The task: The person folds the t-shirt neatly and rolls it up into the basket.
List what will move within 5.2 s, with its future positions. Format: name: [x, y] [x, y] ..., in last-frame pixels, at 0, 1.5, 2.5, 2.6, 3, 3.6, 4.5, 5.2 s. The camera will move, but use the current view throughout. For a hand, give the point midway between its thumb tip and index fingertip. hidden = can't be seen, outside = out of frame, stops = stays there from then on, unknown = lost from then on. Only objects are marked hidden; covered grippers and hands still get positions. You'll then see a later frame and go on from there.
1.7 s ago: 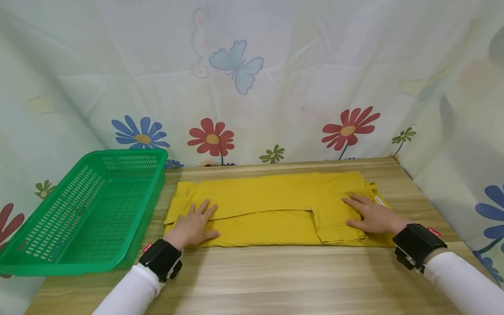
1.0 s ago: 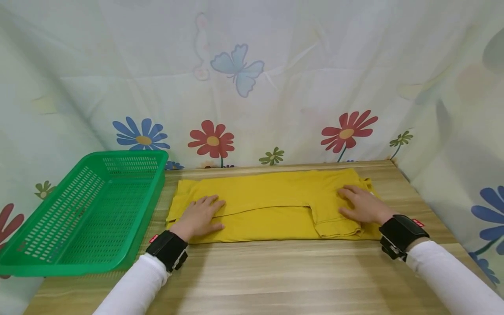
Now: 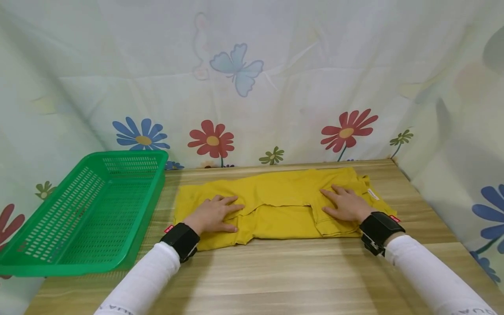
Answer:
yellow t-shirt: [279, 208] [274, 207] [272, 210] [273, 211] [268, 217] [256, 223] [258, 226] [263, 227]
left hand: [246, 216] [261, 217] [263, 232] [267, 233] [277, 236] [274, 234] [254, 235] [259, 248]
right hand: [323, 197] [296, 196] [314, 189] [313, 190] [303, 190] [281, 188] [275, 196] [282, 220]

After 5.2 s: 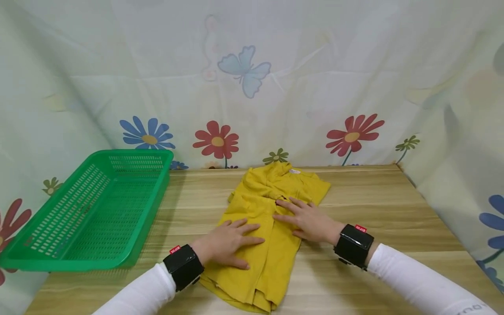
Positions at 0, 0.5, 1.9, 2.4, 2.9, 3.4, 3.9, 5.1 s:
yellow t-shirt: [266, 229] [277, 223] [280, 211] [280, 212] [279, 213] [280, 215] [280, 203] [280, 199]
left hand: [262, 250] [281, 238] [281, 226] [260, 251] [258, 254] [255, 257] [254, 232] [262, 209]
right hand: [285, 223] [298, 208] [301, 215] [304, 255] [305, 254] [310, 255] [310, 232] [303, 211]

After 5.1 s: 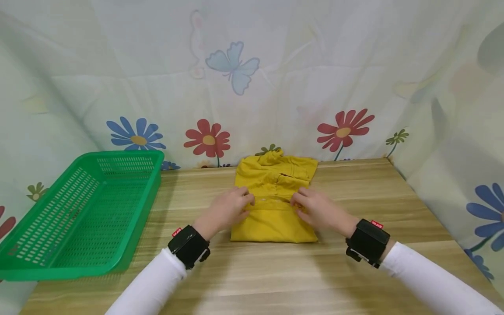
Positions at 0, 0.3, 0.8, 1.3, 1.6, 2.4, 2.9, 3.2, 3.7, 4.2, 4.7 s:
left hand: [256, 207] [261, 231] [256, 233] [255, 234] [253, 232] [257, 233] [260, 235] [259, 233] [255, 234] [255, 225] [253, 228]
right hand: [296, 208] [293, 230] [295, 233] [299, 234] [300, 231] [296, 233] [296, 233] [297, 231] [293, 235] [292, 224] [294, 227]

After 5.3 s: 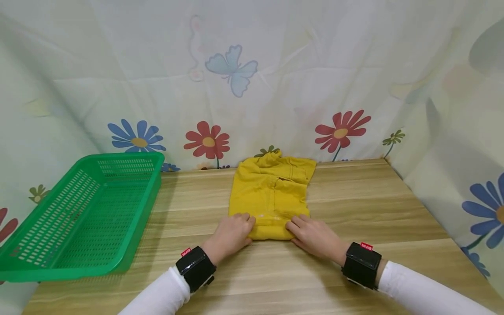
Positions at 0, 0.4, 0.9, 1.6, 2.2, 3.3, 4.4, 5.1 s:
left hand: [255, 231] [254, 233] [255, 222] [253, 223] [257, 226] [257, 215] [257, 220] [257, 221]
right hand: [292, 232] [293, 233] [290, 222] [292, 228] [294, 224] [292, 214] [293, 220] [294, 220]

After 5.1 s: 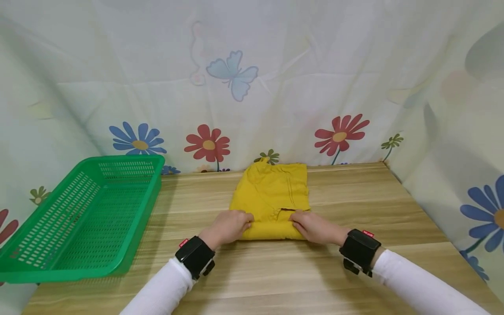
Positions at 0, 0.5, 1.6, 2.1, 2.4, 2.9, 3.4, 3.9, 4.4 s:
right hand: [293, 223] [292, 216] [294, 221] [296, 224] [293, 217] [296, 220] [296, 224] [295, 222] [290, 210]

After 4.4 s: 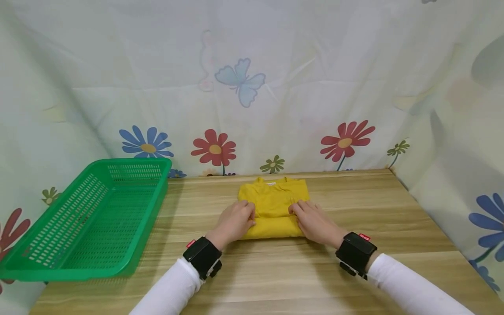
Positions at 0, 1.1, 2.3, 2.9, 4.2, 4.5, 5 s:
yellow t-shirt: [272, 209] [274, 211] [275, 218] [275, 216] [275, 221] stops
left hand: [258, 219] [259, 225] [261, 223] [262, 232] [259, 214] [259, 216] [260, 219]
right hand: [295, 215] [298, 226] [297, 222] [298, 229] [296, 213] [296, 215] [299, 224]

